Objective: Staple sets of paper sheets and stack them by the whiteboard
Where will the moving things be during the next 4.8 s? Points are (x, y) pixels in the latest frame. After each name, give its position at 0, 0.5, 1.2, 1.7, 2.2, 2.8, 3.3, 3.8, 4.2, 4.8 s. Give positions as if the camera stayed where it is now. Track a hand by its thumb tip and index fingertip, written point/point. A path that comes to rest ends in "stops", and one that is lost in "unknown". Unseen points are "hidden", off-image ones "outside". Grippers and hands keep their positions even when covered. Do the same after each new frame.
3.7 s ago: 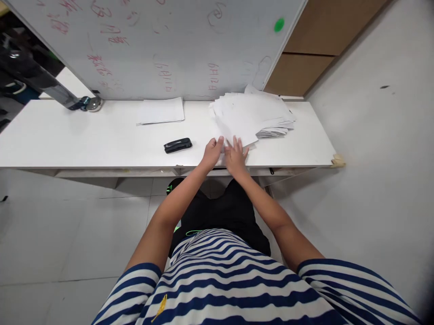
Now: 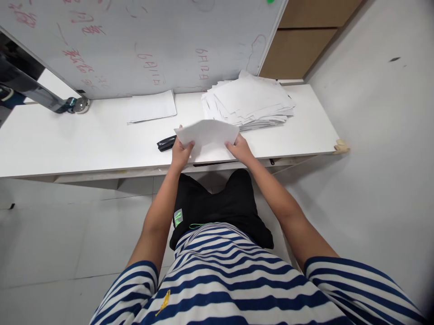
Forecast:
black stapler: (170, 143) (170, 143) (178, 143) (180, 146) stops
set of white paper sheets: (208, 140) (210, 143) (223, 157) (214, 158) (214, 159) (214, 159) (214, 157) (219, 157) (243, 153) (232, 148)
left hand: (195, 139)/(185, 129) (200, 150)/(187, 134) (188, 145)/(176, 123) (185, 151)/(184, 131) (189, 125)/(185, 126) (194, 130)/(188, 125) (184, 129)/(182, 136) (183, 133)/(183, 135) (181, 133)/(179, 132) (184, 139)/(175, 128)
right hand: (224, 142)/(226, 135) (231, 148)/(229, 145) (239, 159)/(238, 158) (232, 161)/(230, 160) (231, 162)/(230, 160) (229, 162)/(228, 160) (229, 159)/(227, 157) (235, 156)/(234, 156) (262, 154)/(261, 152) (250, 151)/(249, 149)

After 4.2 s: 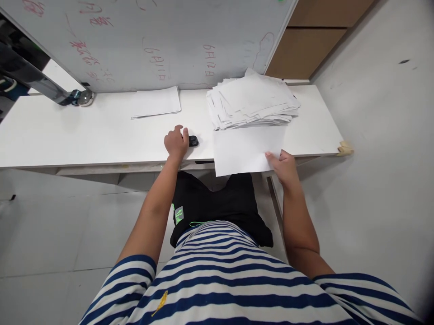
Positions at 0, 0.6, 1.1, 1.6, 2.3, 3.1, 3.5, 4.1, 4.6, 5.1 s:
set of white paper sheets: (248, 151) (237, 145) (156, 95) (158, 102) stops
set of white sheets with printed text: hidden hidden hidden (250, 94) (260, 97) (271, 91) (272, 95) (269, 86) (240, 115) (237, 144)
left hand: (186, 128)/(184, 127) (189, 134)/(181, 123) (192, 146)/(174, 124) (190, 145)/(175, 124) (187, 142)/(176, 129) (186, 141)/(177, 130) (185, 141)/(177, 131) (185, 140)/(174, 129) (224, 134)/(223, 131) unknown
right hand: (267, 152)/(266, 150) (255, 148)/(253, 147) (171, 92)/(173, 96) (187, 107)/(189, 94) (241, 106)/(240, 105) (255, 106)/(261, 99) (263, 98)/(261, 102) (272, 93)/(266, 97) (234, 139)/(232, 126) (212, 168)/(219, 150)

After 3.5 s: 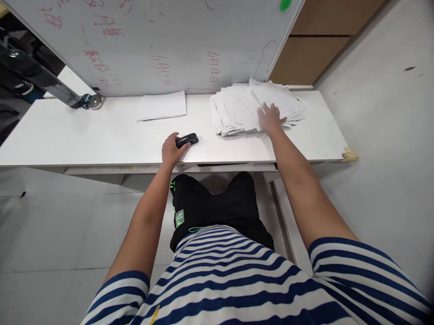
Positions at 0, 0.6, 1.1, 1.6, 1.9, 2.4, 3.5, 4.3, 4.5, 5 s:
set of white sheets with printed text: (275, 100) (271, 92) (241, 120) (238, 148) (233, 153) (225, 144) (203, 142) (216, 142) (220, 138) (221, 144)
left hand: (188, 144)/(180, 134) (187, 144)/(178, 132) (226, 138)/(225, 136) unknown
right hand: (265, 103)/(263, 107) (274, 99)/(268, 103) (235, 144)/(234, 130) (214, 171)/(220, 154) (229, 161)/(244, 142) (242, 142)/(243, 134) (266, 126)/(259, 117) (249, 128)/(246, 117) (245, 143)/(246, 128) (237, 150)/(239, 146)

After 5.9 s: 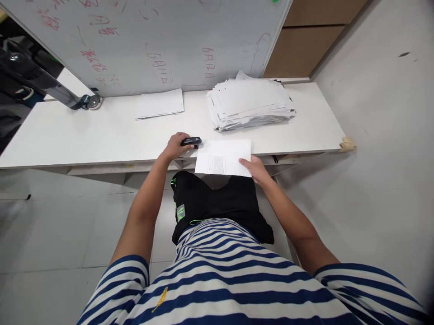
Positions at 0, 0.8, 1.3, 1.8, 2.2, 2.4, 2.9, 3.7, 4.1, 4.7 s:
set of white sheets with printed text: (223, 157) (219, 162) (220, 157) (245, 149) (236, 150) (206, 119) (164, 103) (159, 103) stops
set of white paper sheets: hidden hidden hidden hidden hidden hidden (235, 94) (246, 93) (249, 89) (253, 91)
left hand: (191, 147)/(191, 139) (200, 129)/(194, 127) (189, 128)/(191, 130) (191, 140)/(186, 138) (193, 143)/(187, 138) (193, 143)/(188, 139) (195, 143)/(190, 140) (190, 141)/(184, 138) stops
right hand: (238, 159)/(239, 156) (232, 161)/(233, 158) (234, 157)/(234, 154) (264, 147)/(264, 144) (254, 147)/(255, 144) (222, 116)/(223, 117) (169, 97)/(173, 90) (233, 112)/(240, 103) (245, 98)/(253, 81) (253, 89)/(262, 87)

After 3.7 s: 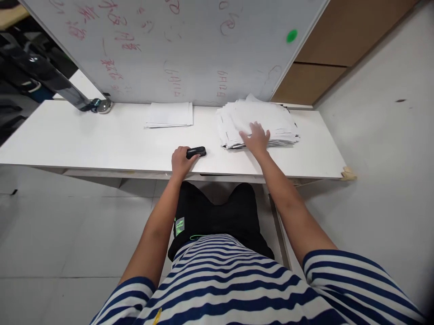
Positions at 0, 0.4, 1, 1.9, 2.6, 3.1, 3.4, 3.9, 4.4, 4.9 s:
black stapler: (193, 153) (194, 153) (194, 152) (194, 153) (193, 158) (193, 162) stops
set of white paper sheets: (257, 116) (261, 113) (264, 116) (259, 114) (267, 108) (233, 144) (233, 148) (228, 161) stops
left hand: (197, 155)/(191, 151) (197, 154)/(191, 150) (197, 154)/(191, 150) (198, 154)/(191, 150) (204, 154)/(193, 142) (209, 152)/(205, 149) (212, 153)/(203, 148) (211, 155)/(207, 152) (212, 158)/(209, 152) (211, 157)/(208, 157)
right hand: (242, 131)/(249, 124) (255, 120)/(264, 106) (264, 113)/(271, 111) (244, 122)/(257, 109) (266, 119)/(270, 108) (269, 149)/(253, 143) (259, 151)/(253, 143) (240, 154)/(241, 151) (234, 158)/(236, 156) (235, 157)/(236, 156)

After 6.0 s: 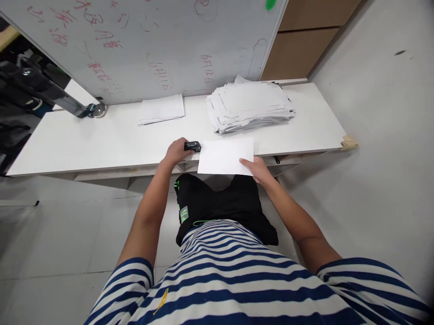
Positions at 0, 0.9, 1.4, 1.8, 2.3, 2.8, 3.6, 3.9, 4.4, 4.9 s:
black stapler: (188, 146) (187, 146) (188, 147) (188, 146) (184, 142) (183, 141) (161, 134) (162, 134) (176, 137) (179, 138)
set of white paper sheets: (226, 156) (219, 162) (219, 163) (220, 159) (240, 137) (229, 140) (175, 115) (160, 109) stops
loose white paper sheet: hidden hidden hidden hidden hidden hidden (242, 99) (242, 99) (251, 98) (255, 92)
left hand: (192, 152)/(188, 145) (196, 129)/(191, 130) (201, 133)/(195, 131) (189, 129)/(191, 130) (193, 142)/(189, 137) (193, 143)/(190, 138) (196, 144)/(193, 141) (195, 144)/(193, 140) (192, 143)/(189, 138) (192, 142)/(187, 138)
right hand: (238, 159)/(240, 159) (231, 163)/(232, 163) (230, 165)/(231, 166) (232, 161)/(233, 161) (255, 137)/(256, 135) (242, 141)/(244, 140) unknown

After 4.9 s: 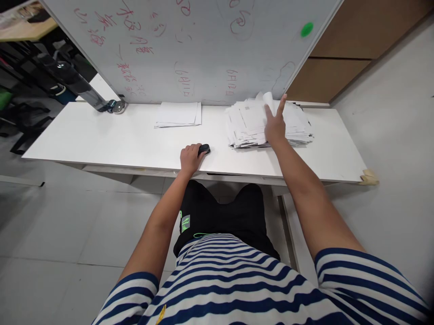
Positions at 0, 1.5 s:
right hand: (264, 119)/(266, 104) (258, 117)/(266, 117)

